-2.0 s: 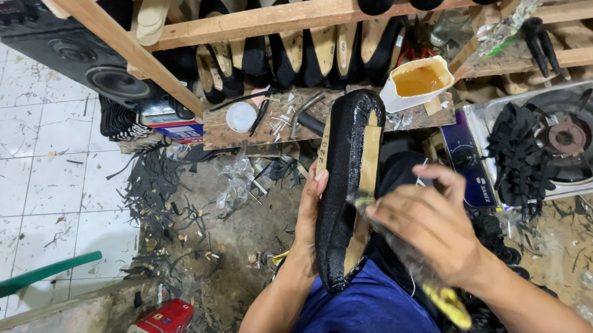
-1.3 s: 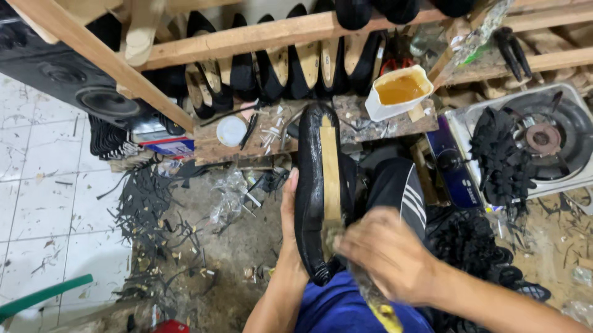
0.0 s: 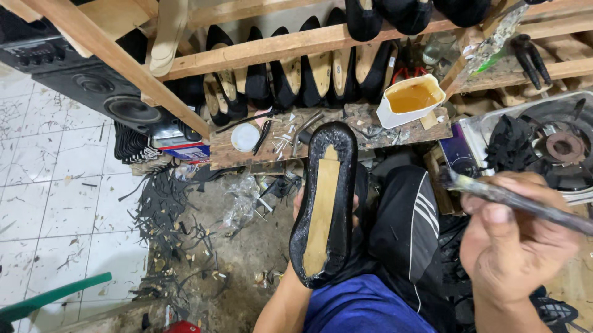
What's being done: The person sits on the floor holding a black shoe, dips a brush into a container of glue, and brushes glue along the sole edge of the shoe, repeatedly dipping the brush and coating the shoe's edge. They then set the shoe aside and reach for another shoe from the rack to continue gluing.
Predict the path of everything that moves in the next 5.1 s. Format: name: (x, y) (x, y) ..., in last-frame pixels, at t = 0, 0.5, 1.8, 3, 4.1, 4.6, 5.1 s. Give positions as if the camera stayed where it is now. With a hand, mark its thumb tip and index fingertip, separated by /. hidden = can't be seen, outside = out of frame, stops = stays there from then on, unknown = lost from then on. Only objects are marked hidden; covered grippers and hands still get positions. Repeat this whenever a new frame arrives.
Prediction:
black shoe on a wooden last: (323, 203) (348, 206) (484, 200) outside outside hidden hidden
glue brush with yellow-tipped handle: (524, 201) (488, 219) (539, 126) (540, 187) (549, 158) (520, 74) (509, 104)
left hand: (299, 188)/(342, 182) (317, 200)/(347, 172) (387, 248)/(383, 196) outside (416, 126)/(403, 94) (339, 206)/(332, 191) (337, 205)/(329, 191)
right hand: (491, 206)/(502, 196) (438, 198)/(447, 174) (509, 121)/(496, 87) (508, 182)/(526, 146) (556, 157)/(551, 134) (535, 56)/(529, 46) (511, 82)/(503, 81)

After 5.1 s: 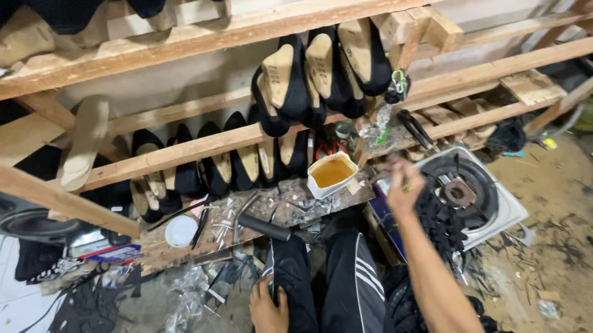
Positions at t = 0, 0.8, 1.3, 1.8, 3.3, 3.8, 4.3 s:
glue brush with yellow-tipped handle: (400, 173) (413, 141) (391, 176) (423, 149) (418, 164) (419, 149) (408, 137)
right hand: (396, 157)/(390, 155) (406, 144)/(397, 142) (397, 153)/(387, 153) (426, 142)/(410, 139) (421, 159)/(414, 153) (411, 139)/(409, 141) (412, 135)/(409, 139)

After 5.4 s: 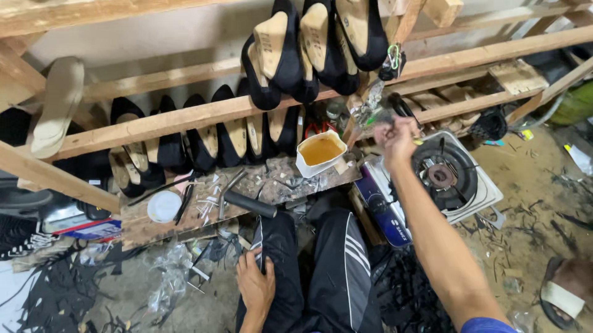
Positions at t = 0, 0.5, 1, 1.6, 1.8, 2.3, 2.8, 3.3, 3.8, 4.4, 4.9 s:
glue brush with yellow-tipped handle: (394, 127) (405, 165) (394, 218) (385, 244) (384, 245) (385, 242) (403, 233) (395, 245) (416, 223) (396, 244) (421, 218)
left hand: (267, 258)/(258, 251) (266, 260)/(257, 251) (299, 246)/(293, 238) (328, 250)/(325, 242) (328, 252)/(324, 243) (322, 246)/(321, 244) (327, 260)/(301, 267) (338, 254)/(329, 249) (337, 274)/(324, 273) (341, 257)/(333, 251) (342, 278)/(331, 280)
right hand: (408, 117)/(403, 118) (414, 157)/(406, 159) (412, 215)/(396, 212) (405, 241)/(387, 240) (402, 242)/(385, 241) (399, 238)/(383, 233) (423, 229)/(405, 231) (414, 237)/(395, 240) (434, 218)/(416, 224) (414, 236)/(396, 238) (435, 213)/(418, 219)

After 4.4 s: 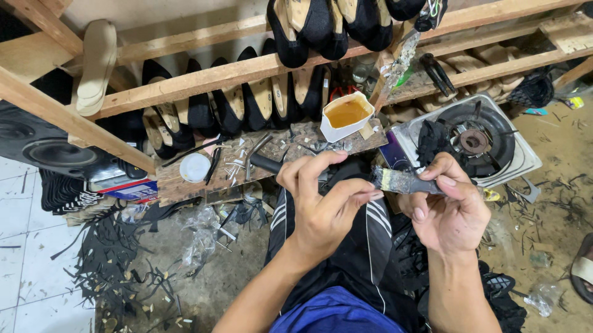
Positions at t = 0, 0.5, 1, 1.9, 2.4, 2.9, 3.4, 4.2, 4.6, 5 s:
glue brush with yellow-tipped handle: (430, 186) (458, 162) (435, 180) (451, 175) (439, 185) (463, 165) (445, 187) (459, 172) (446, 188) (464, 171)
left hand: (376, 194)/(369, 186) (375, 216)/(364, 217) (383, 198)/(371, 187) (388, 213)/(360, 220) (377, 188)/(375, 182) (373, 225)/(360, 222) (385, 197)/(378, 188) (380, 230)/(363, 227) (386, 201)/(376, 193) (384, 209)/(379, 204)
right hand: (450, 178)/(431, 180) (473, 158)/(455, 163) (455, 171)/(436, 172) (472, 168)/(451, 172) (455, 178)/(436, 178) (486, 160)/(468, 163) (466, 181)/(446, 183) (484, 167)/(466, 172) (470, 182)/(450, 184) (486, 168)/(466, 175)

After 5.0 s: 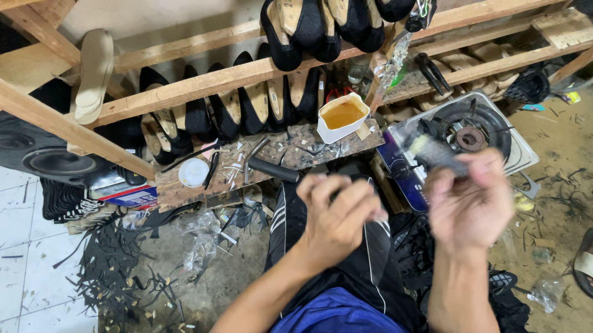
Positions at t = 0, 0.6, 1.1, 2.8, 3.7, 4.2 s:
glue brush with yellow-tipped handle: (456, 166) (436, 157) (446, 163) (444, 154) (426, 188) (429, 199)
second black shoe on a wooden last: (301, 20) (301, 20) (301, 20) (301, 20) (301, 20) outside
left hand: (379, 207)/(373, 202) (364, 205)/(355, 202) (373, 211)/(356, 212) (386, 221)/(388, 187) (294, 55)/(279, 35) outside
right hand: (477, 163)/(459, 171) (449, 153)/(443, 156) (446, 158)/(439, 160) (447, 179)/(460, 128) (415, 203)/(432, 162) (419, 207)/(435, 173)

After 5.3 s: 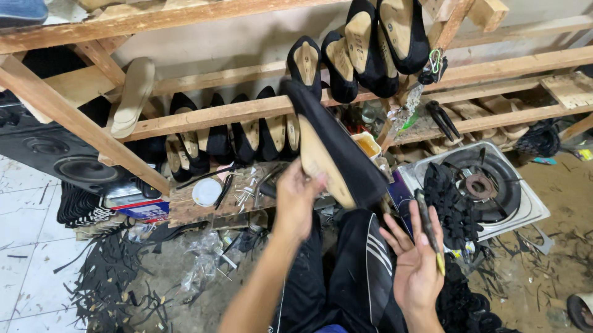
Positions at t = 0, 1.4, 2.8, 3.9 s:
glue brush with yellow-tipped handle: (429, 231) (398, 142) (375, 131) (379, 233)
second black shoe on a wooden last: (334, 148) (292, 253) (286, 249) (302, 251)
left hand: (322, 173)/(317, 156) (279, 246)/(305, 213) (273, 248)/(292, 221) (287, 258)/(295, 222)
right hand: (424, 236)/(426, 207) (376, 148)/(376, 145) (360, 152)/(368, 150) (338, 228)/(343, 212)

